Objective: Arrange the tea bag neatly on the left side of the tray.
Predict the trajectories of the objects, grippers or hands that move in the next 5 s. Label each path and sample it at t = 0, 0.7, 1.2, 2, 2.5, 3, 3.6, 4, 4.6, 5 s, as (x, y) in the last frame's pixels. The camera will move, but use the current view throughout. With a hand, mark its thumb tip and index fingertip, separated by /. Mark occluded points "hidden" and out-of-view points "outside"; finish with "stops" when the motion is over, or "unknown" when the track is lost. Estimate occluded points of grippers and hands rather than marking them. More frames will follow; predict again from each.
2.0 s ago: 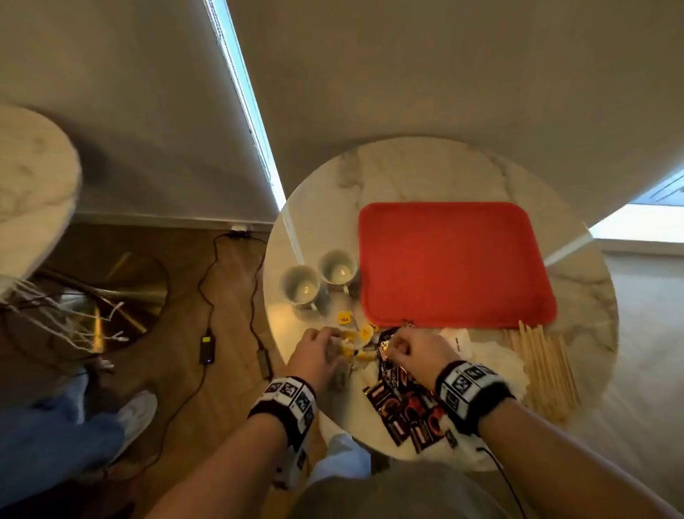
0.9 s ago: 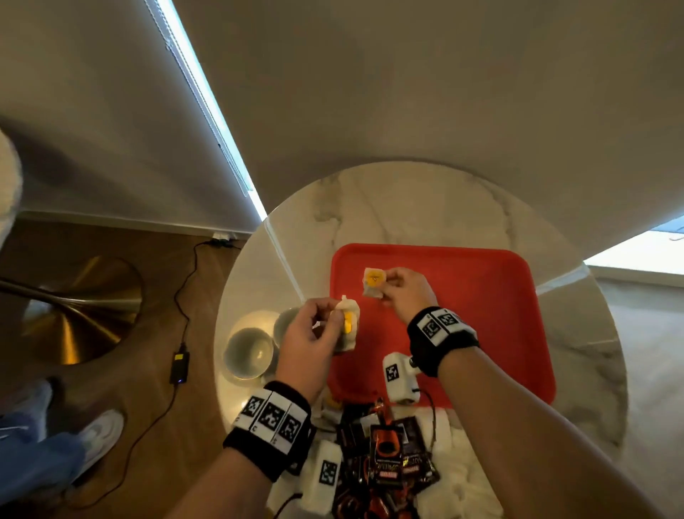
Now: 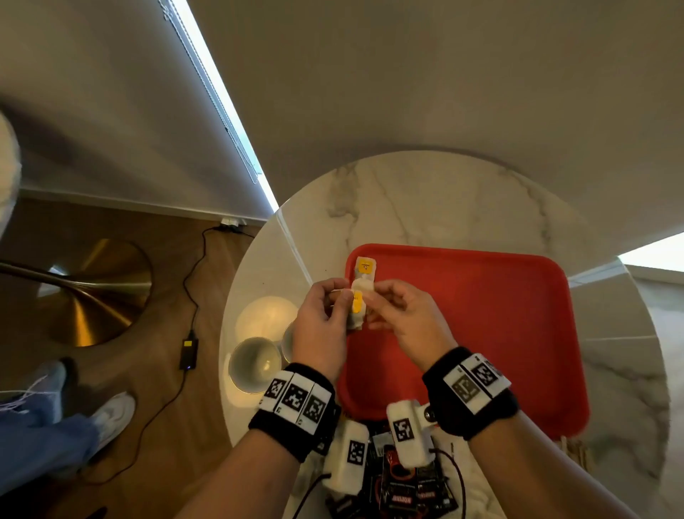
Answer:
tea bag with yellow tag: (356, 308) (335, 327) (370, 322) (357, 311) stops
tea bag with yellow tag: hidden hidden hidden hidden (343, 413) (358, 402) (369, 377) (375, 342) (357, 342) (356, 341)
tea bag with yellow tag: (318, 380) (318, 380) (318, 380) (318, 380) (320, 398) (328, 400) (348, 392) (337, 403) (335, 396) (361, 376)
left hand: (346, 289)/(348, 281) (321, 311)/(325, 306) (352, 312)/(353, 307) (305, 415)/(304, 397) (313, 410)/(308, 402) (326, 415)/(320, 394) (360, 412)/(355, 387) (337, 419)/(333, 396) (329, 404)/(331, 393) (347, 408)/(343, 393)
right hand: (368, 290)/(363, 293) (362, 295)/(368, 294) (380, 327)/(377, 327) (328, 439)/(338, 426) (341, 433)/(345, 426) (362, 439)/(363, 437) (373, 402)/(376, 400) (371, 356)/(377, 354) (354, 352)/(367, 355) (371, 381)/(367, 378)

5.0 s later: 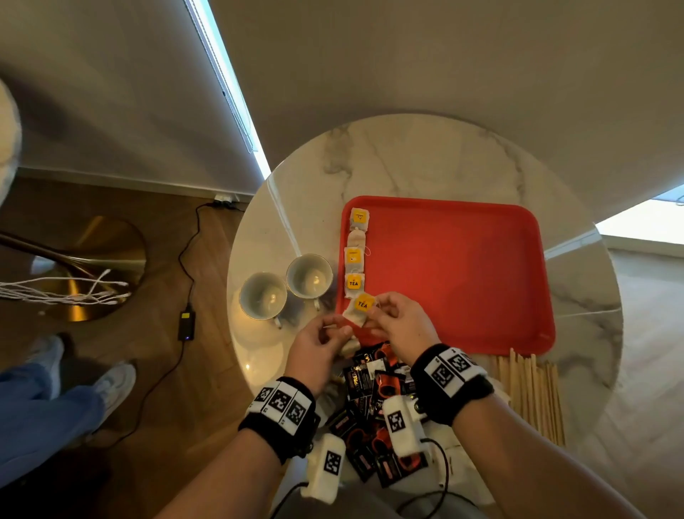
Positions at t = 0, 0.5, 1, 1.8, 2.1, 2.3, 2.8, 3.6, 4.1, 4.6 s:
white tea bag: hidden (322, 356) (351, 352) (392, 237) (380, 220) stops
tea bag with yellow tag: hidden hidden hidden (351, 331) (351, 301) (355, 287) (376, 261) (378, 241) stops
tea bag with yellow tag: hidden hidden hidden hidden hidden hidden hidden (358, 260) (378, 260) (378, 260)
left hand: (349, 331)/(345, 321) (321, 348)/(322, 339) (332, 350)/(328, 340) (355, 332)/(355, 328) (357, 305)/(356, 298) (356, 287)/(353, 281) (378, 261)/(369, 253) (365, 269)/(359, 270) (380, 264)/(373, 251) (361, 322)/(367, 308)
right hand: (370, 308)/(366, 307) (357, 307)/(369, 309) (351, 354)/(352, 351) (393, 234)/(399, 233) (383, 218)/(387, 216) (381, 214)/(390, 215) (380, 253)/(377, 254) (377, 231)/(389, 235) (382, 265)/(379, 267) (377, 250)/(391, 251)

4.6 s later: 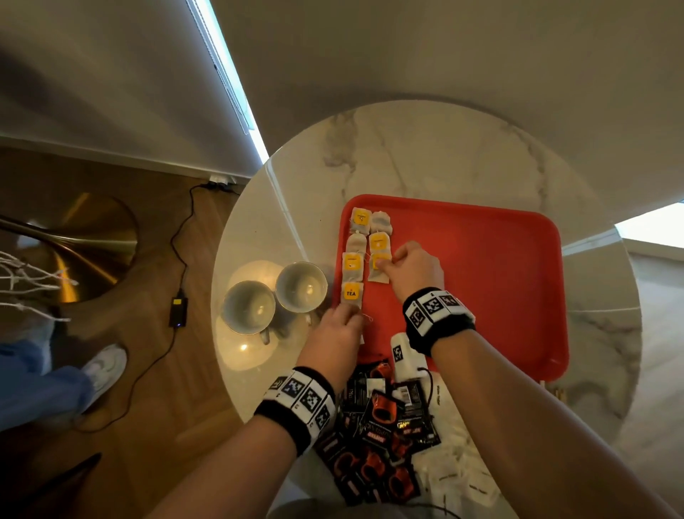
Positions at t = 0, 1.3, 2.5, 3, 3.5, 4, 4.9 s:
white tea bag: hidden (313, 400) (360, 337) (376, 296) stops
white tea bag: hidden hidden hidden (332, 345) (360, 339) (368, 322) hidden
left hand: (357, 338)/(364, 322) (310, 406)/(313, 393) (357, 334)/(355, 344) (354, 352)/(348, 335) (359, 355)/(352, 323) (371, 334)/(362, 315) (373, 325)/(370, 301)
right hand: (378, 257)/(394, 258) (316, 428)/(314, 389) (365, 344)/(364, 344) (384, 290)/(383, 291) (378, 296)/(389, 301) (372, 314)/(378, 310) (385, 278)/(393, 277)

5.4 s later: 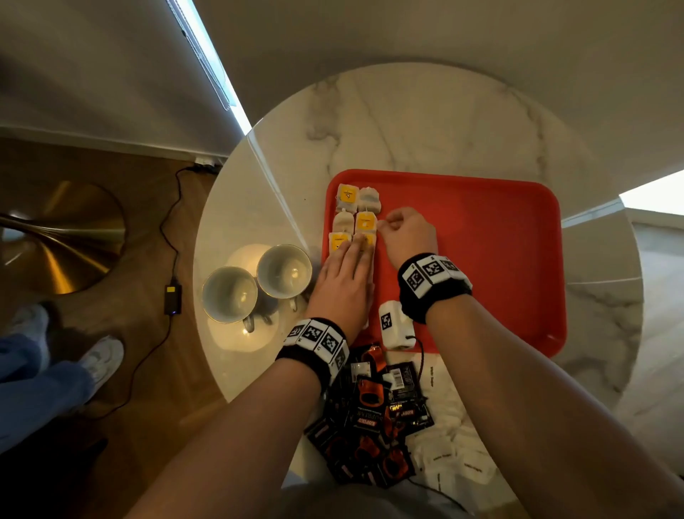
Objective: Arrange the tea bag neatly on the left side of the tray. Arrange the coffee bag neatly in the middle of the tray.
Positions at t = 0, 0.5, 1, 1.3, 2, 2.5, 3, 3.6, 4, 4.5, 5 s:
black coffee sachet: hidden hidden hidden (363, 381) (385, 343) (424, 260) (393, 198) (390, 179) stops
black coffee sachet: hidden hidden hidden hidden (372, 301) (360, 310) (357, 319) (391, 281) (384, 267) (432, 204) (411, 189)
black coffee sachet: hidden hidden hidden hidden (346, 289) (339, 292) (337, 305) (356, 272) (358, 272) (362, 276) (364, 277)
left hand: (370, 279)/(366, 243) (370, 291)/(365, 276) (343, 395)/(333, 349) (341, 387)/(338, 368) (358, 309)/(358, 295) (351, 302)/(347, 290) (342, 317)/(341, 304) (384, 277)/(369, 263) (379, 279)/(374, 269) (368, 269)/(361, 263) (365, 276)/(357, 268)
right hand: (383, 219)/(388, 218) (375, 232)/(382, 229) (361, 394)/(374, 362) (359, 395)/(365, 366) (399, 337)/(406, 326) (430, 273)/(429, 265) (403, 203)/(404, 198) (390, 292)/(398, 281) (378, 299)/(391, 296) (436, 215)/(441, 208) (424, 194)/(438, 191)

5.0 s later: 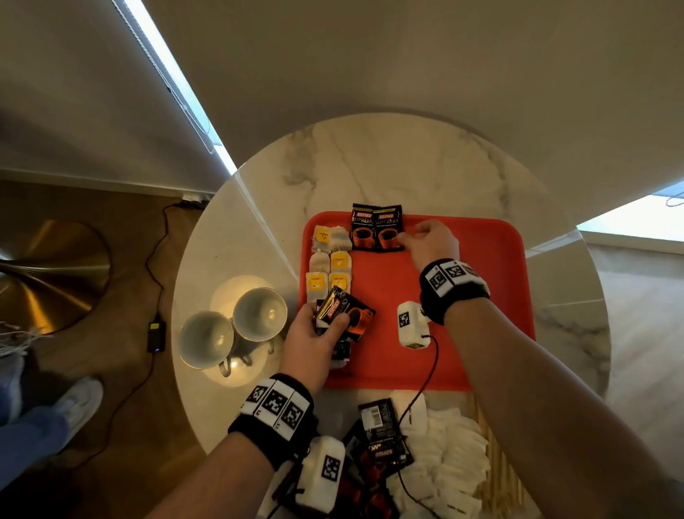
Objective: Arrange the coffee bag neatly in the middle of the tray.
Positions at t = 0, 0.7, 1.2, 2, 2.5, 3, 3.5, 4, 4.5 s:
black coffee sachet: (388, 228) (389, 222) (389, 222) (389, 222) (389, 222) (389, 222) (394, 218) (405, 223) (405, 223)
black coffee sachet: (345, 314) (375, 257) (366, 249) (373, 247) stops
black coffee sachet: (340, 345) (337, 318) (337, 322) (383, 283) (393, 253) (391, 253) (391, 248) (391, 249) (408, 250)
black coffee sachet: hidden hidden hidden hidden (301, 433) (301, 433) (301, 433) (301, 433) (317, 428)
left hand: (345, 314)/(338, 306) (339, 299)/(339, 292) (335, 308)/(340, 301) (375, 286)/(368, 276) (366, 256)/(368, 231) (364, 252)/(366, 219) (364, 253)/(366, 221) (366, 255)/(367, 223) (334, 427)/(336, 416)
right hand: (400, 233)/(413, 229) (384, 262)/(387, 257) (376, 245)/(389, 253) (393, 276)/(400, 273) (397, 241)/(411, 235) (398, 236)/(407, 226) (400, 231)/(411, 220) (402, 235)/(413, 229) (370, 445)/(374, 411)

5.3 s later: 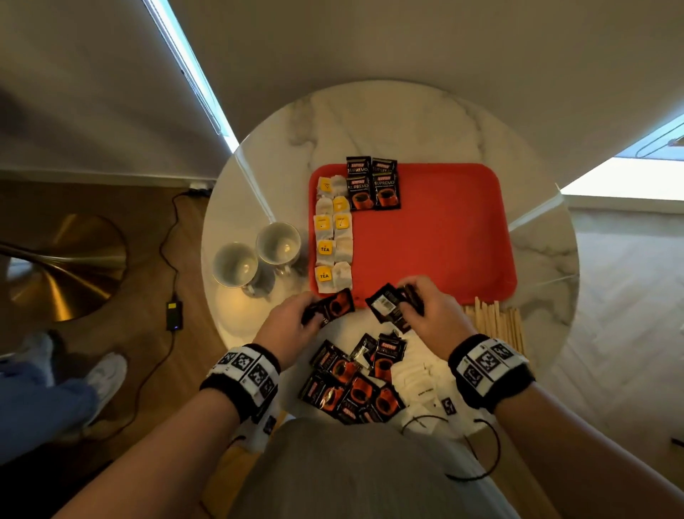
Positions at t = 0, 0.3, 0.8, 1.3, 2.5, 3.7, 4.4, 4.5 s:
black coffee sachet: (386, 303) (388, 265) (388, 256) (393, 207) (369, 173) stops
black coffee sachet: (407, 305) (415, 260) (368, 254) (362, 248) (366, 228) (390, 208) (387, 199) (387, 199)
black coffee sachet: (330, 307) (352, 269) (360, 239) (338, 230) (343, 211) (353, 232) (368, 214) (367, 215)
left hand: (321, 316)/(324, 303) (349, 279)/(347, 276) (366, 247)/(365, 240) (349, 245)/(338, 228) (352, 220)/(339, 208) (355, 233)/(348, 228) (367, 209)/(361, 194) (364, 210)/(358, 192)
right hand: (402, 304)/(396, 288) (405, 267)/(406, 253) (391, 265)/(385, 253) (405, 209)/(412, 191) (374, 237)/(381, 223) (397, 200)/(404, 196) (374, 225)/(379, 227) (374, 224)/(382, 228)

